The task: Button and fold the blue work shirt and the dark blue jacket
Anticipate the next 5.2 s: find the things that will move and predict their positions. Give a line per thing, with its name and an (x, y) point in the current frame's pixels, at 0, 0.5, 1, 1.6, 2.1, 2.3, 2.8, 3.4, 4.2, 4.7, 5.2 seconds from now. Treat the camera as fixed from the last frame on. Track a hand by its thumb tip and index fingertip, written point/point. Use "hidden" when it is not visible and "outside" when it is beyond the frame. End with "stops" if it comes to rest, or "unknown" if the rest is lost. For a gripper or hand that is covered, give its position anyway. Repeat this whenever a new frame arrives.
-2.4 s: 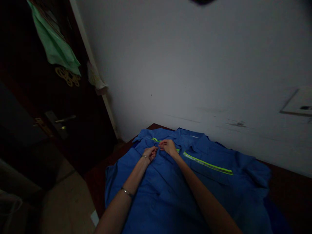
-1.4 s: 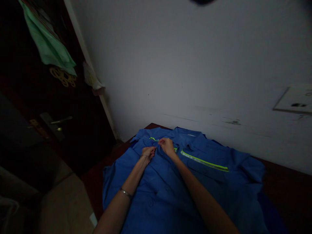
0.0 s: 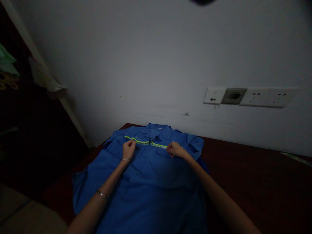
left hand: (135, 142)/(135, 147) (161, 149)/(156, 154) (161, 150)/(156, 154) (159, 149)/(155, 152) (161, 146)/(158, 149) (161, 146)/(159, 147) (166, 152)/(166, 152) (166, 153)/(167, 153) (164, 148)/(166, 147) (161, 146)/(162, 143) (166, 150)/(167, 149)
right hand: (169, 153)/(167, 152) (170, 154)/(167, 154) (171, 155)/(168, 155) (170, 153)/(169, 153) (169, 152)/(169, 152) (169, 151)/(168, 151) (169, 150)/(169, 149) (170, 151)/(169, 150) (166, 149)/(167, 147) (169, 146)/(167, 148) (169, 146)/(169, 147)

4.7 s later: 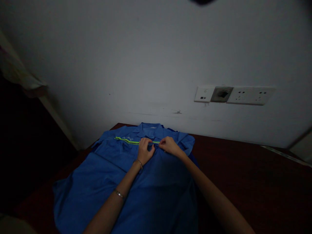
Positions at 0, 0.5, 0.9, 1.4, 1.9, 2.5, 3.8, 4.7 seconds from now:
left hand: (153, 145)/(154, 143) (158, 149)/(159, 148) (158, 149)/(160, 149) (158, 149)/(160, 150) (157, 150)/(159, 151) (156, 149)/(158, 150) (160, 150)/(162, 147) (135, 156)/(133, 160)
right hand: (161, 146)/(159, 147) (162, 145)/(161, 146) (161, 145)/(161, 147) (161, 145)/(161, 147) (161, 147)/(159, 149) (159, 145)/(159, 146) (163, 139)/(163, 141) (141, 157)/(139, 158)

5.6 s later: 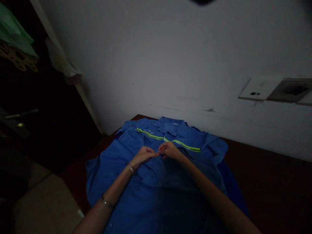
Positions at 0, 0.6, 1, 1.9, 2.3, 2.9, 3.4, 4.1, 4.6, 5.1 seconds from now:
left hand: (159, 153)/(154, 157) (157, 155)/(152, 157) (157, 155)/(152, 157) (160, 161)/(162, 164) (155, 150)/(156, 151) (157, 152)/(158, 152) (157, 152)/(158, 153) (156, 151)/(156, 152) (157, 151)/(156, 155) (144, 174)/(146, 169)
right hand: (160, 153)/(159, 151) (158, 152)/(158, 151) (160, 151)/(157, 152) (158, 152)/(160, 153) (158, 149)/(161, 151) (159, 148)/(160, 150) (158, 149)/(160, 150) (160, 148)/(161, 149) (164, 144)/(165, 145) (160, 153)/(160, 154)

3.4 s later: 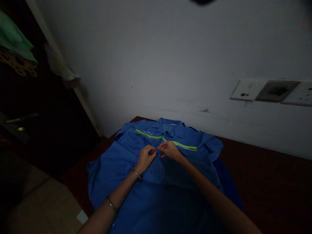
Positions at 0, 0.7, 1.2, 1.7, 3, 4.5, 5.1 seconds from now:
blue work shirt with neon stripes: (152, 169) (152, 169) (152, 169) (152, 171) (152, 180) (151, 180) (154, 181)
left hand: (156, 152)/(157, 152) (155, 151)/(156, 152) (156, 151)/(155, 154) (144, 173)/(146, 169) (151, 179)/(149, 177) (147, 178)/(147, 175) (152, 187)/(154, 182)
right hand: (157, 149)/(159, 149) (159, 148)/(160, 149) (163, 144)/(164, 145) (159, 152)/(159, 153) (151, 175)/(148, 171) (152, 175)/(147, 173) (151, 172)/(154, 169)

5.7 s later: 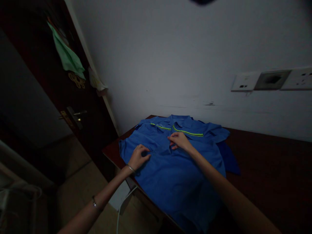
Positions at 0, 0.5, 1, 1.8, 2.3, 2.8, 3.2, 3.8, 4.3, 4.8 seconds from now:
left hand: (151, 155)/(151, 153) (154, 157)/(152, 158) (153, 158)/(152, 158) (153, 158)/(151, 160) (151, 158)/(150, 159) (151, 164)/(154, 160) (153, 170)/(156, 163) (150, 157)/(151, 157) stops
right hand: (168, 137)/(170, 139) (157, 153)/(157, 154) (155, 156)/(152, 155) (154, 157)/(152, 155) (153, 156)/(150, 155) (150, 155)/(151, 158) (152, 155)/(153, 157) (152, 155)/(153, 157) (154, 159)/(153, 155) (154, 159)/(153, 156)

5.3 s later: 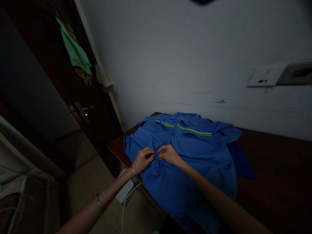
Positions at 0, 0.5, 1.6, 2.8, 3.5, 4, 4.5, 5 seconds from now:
right hand: (160, 157)/(157, 153) (161, 156)/(157, 153) (159, 152)/(159, 151) (172, 137)/(172, 139) (159, 155)/(159, 154) stops

